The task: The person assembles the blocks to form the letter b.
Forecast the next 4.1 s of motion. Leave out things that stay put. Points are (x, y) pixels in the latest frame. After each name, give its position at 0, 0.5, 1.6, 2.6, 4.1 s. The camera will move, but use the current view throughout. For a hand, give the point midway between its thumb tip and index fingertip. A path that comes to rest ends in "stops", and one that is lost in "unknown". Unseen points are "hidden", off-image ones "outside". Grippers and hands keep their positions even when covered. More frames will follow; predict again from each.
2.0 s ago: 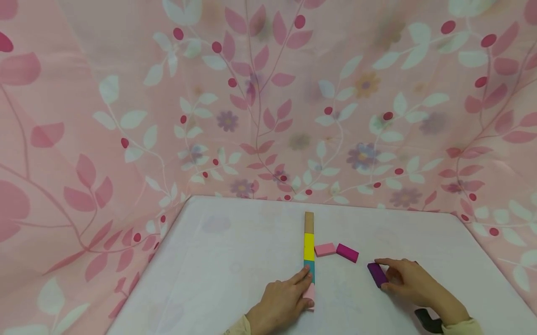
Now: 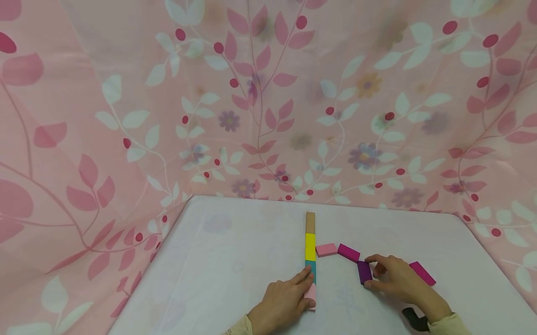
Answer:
orange block: (409, 276) (409, 276) (400, 282) (369, 299) (330, 296)
right hand: (364, 277) (391, 263) (400, 288) (369, 307) (330, 301)

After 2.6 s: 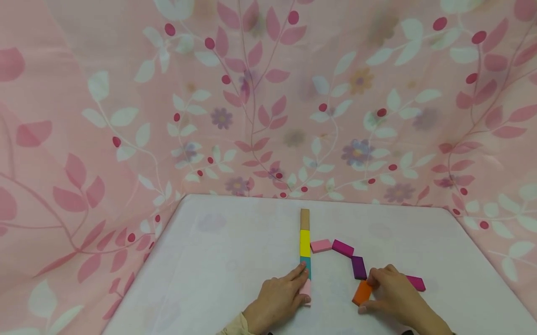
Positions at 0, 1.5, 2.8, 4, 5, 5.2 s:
orange block: (362, 293) (325, 292) stops
magenta block: (415, 283) (415, 283) (415, 283) (401, 283) (384, 292) (378, 292)
right hand: (363, 301) (325, 297) (354, 274) (407, 288) (387, 301) (380, 302)

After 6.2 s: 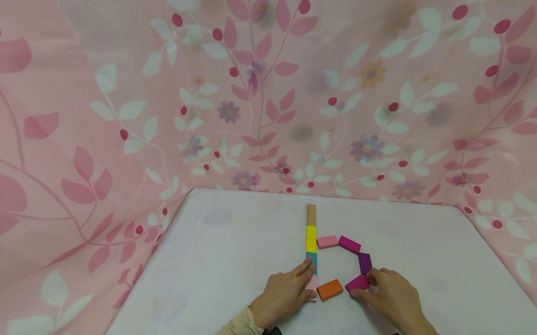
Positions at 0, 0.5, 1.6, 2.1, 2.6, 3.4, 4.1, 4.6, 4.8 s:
right hand: (359, 293) (355, 289) (336, 295) (336, 296) (340, 293) (341, 292) (366, 268) stops

